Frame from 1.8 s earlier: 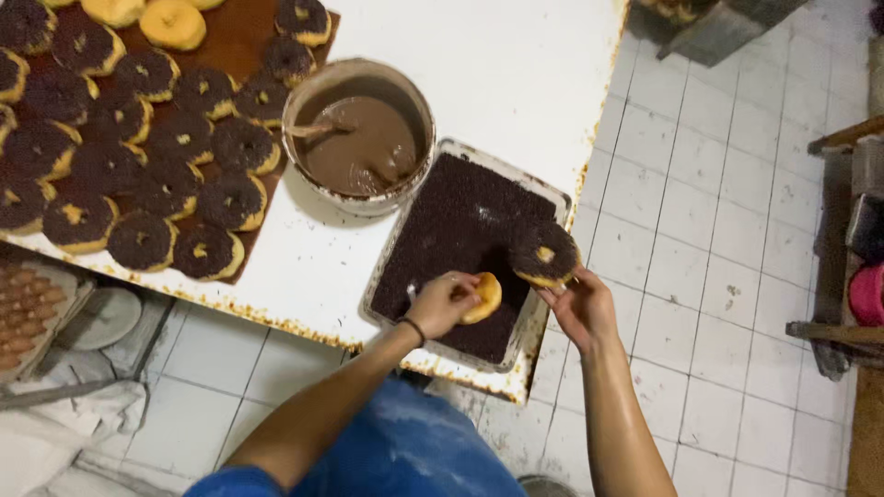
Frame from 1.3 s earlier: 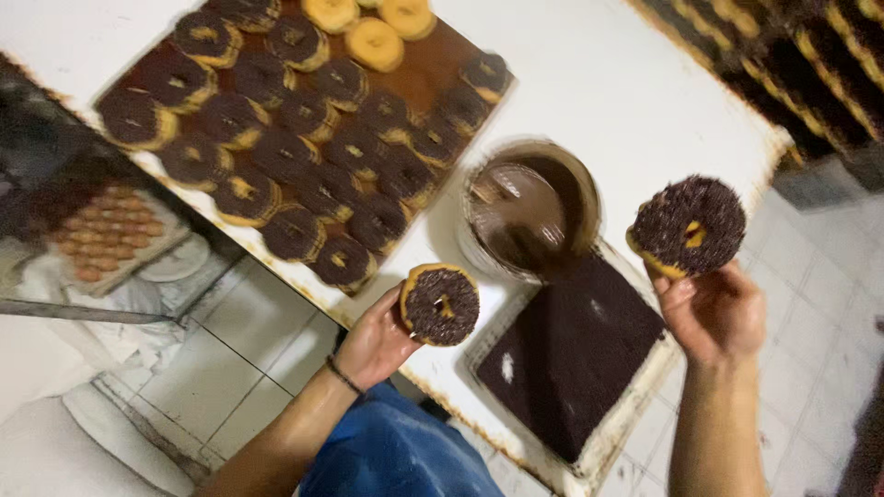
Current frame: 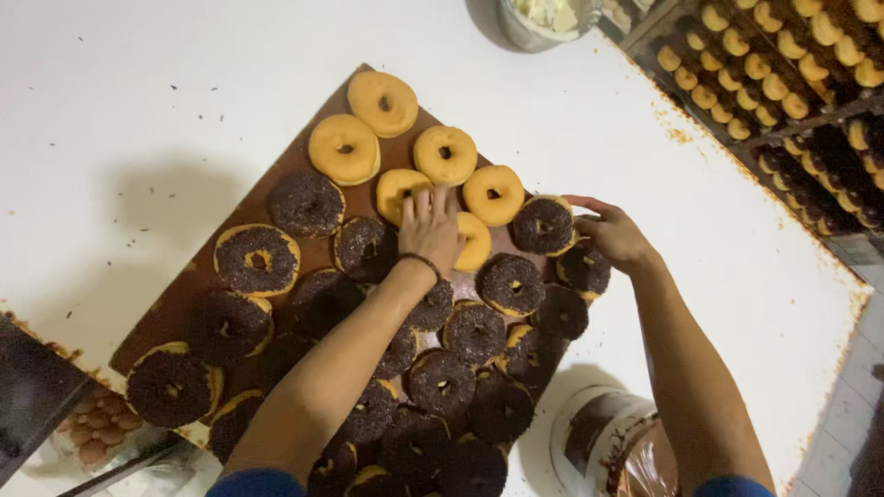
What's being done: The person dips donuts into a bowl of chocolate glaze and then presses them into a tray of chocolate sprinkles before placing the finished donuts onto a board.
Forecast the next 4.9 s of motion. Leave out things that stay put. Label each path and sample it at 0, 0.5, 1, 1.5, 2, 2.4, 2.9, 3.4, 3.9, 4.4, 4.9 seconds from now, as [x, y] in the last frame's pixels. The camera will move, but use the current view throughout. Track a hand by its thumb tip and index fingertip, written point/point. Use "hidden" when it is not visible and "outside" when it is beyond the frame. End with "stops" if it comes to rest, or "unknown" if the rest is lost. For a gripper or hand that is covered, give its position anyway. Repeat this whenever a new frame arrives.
chocolate sprinkle donut: [543, 225] [560, 245] stops
ring donut: [467, 242] [365, 351] outside outside outside outside outside [645, 487] outside outside outside
ring donut: [493, 195] [482, 205] outside outside [636, 453] outside outside outside outside outside outside
left hand: [461, 230]/[452, 201] [352, 353]/[374, 309] outside outside outside outside outside outside/[662, 483] outside outside outside
right hand: [579, 220]/[566, 203] [491, 184]/[523, 172] outside outside [594, 449]/[609, 387] outside outside outside outside outside outside

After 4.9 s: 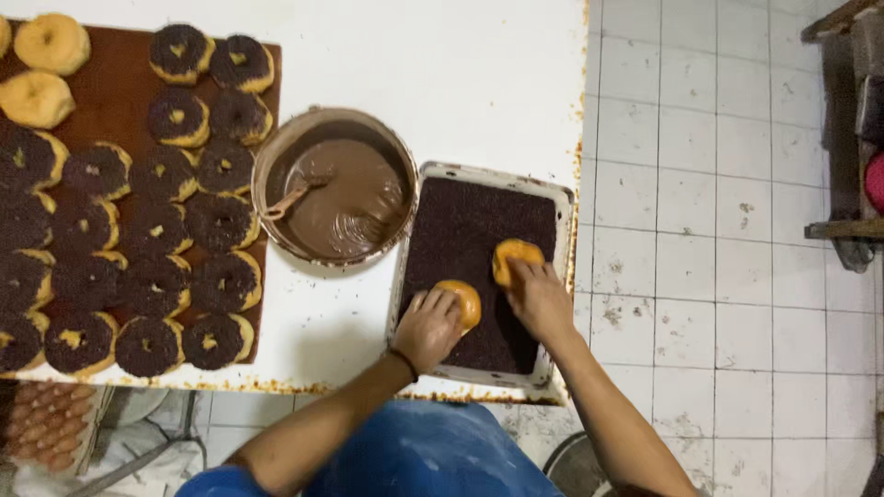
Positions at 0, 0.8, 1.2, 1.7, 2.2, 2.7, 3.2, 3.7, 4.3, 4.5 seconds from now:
ring donut: [454, 305] [440, 303] [253, 384] [122, 436] [124, 370] [152, 156] [250, 94] [131, 42] stops
ring donut: [517, 262] [551, 312] [398, 280] [173, 88] [119, 101] stops
ring donut: [36, 99] [36, 99] [36, 99] [36, 99] [36, 99] [36, 99] [109, 111] outside [158, 423] [206, 434]
ring donut: [53, 44] [53, 44] [53, 44] [53, 44] [53, 44] [53, 44] [53, 44] [85, 135] [214, 307] [379, 189]
left hand: [460, 324]/[456, 307] [407, 294]/[428, 299] [219, 386]/[248, 366] [103, 458]/[126, 427] [107, 377]/[127, 352] [147, 169]/[177, 156] [155, 120]/[140, 108] outside/[33, 169] [199, 375]/[239, 351] [219, 398]/[252, 372]
right hand: [507, 288]/[510, 252] [588, 322]/[575, 297] [473, 272]/[454, 258] [260, 68]/[249, 69] [272, 73]/[277, 73] [167, 123]/[152, 120] [262, 67]/[260, 66] [158, 168]/[104, 92] [275, 322]/[283, 253] [387, 207]/[406, 155]

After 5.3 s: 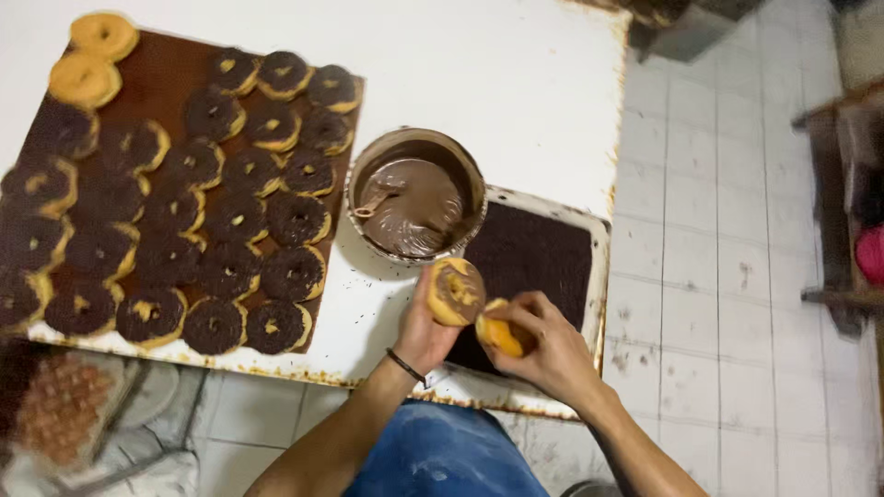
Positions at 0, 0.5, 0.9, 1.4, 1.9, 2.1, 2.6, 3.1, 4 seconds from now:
ring donut: [456, 291] [474, 386] [499, 363] [533, 325] [545, 329] [513, 310] [499, 324] [115, 458] outside
ring donut: [503, 329] [512, 341] [522, 355] [570, 246] [564, 260] [568, 280] [583, 285] [442, 222] [252, 127]
left hand: [423, 267]/[460, 262] [454, 317]/[486, 326] [469, 312]/[502, 317] [515, 337]/[495, 303] [516, 343]/[500, 328] [494, 326]/[481, 314] [469, 317]/[466, 307] [169, 427]/[196, 399] [58, 355]/[97, 342]
right hand: [484, 341]/[488, 301] [502, 312]/[520, 295] [513, 327]/[534, 309] [556, 234]/[564, 224] [544, 276]/[551, 252] [544, 296]/[551, 273] [607, 285]/[586, 274] [499, 224]/[473, 198] [304, 103]/[295, 105]

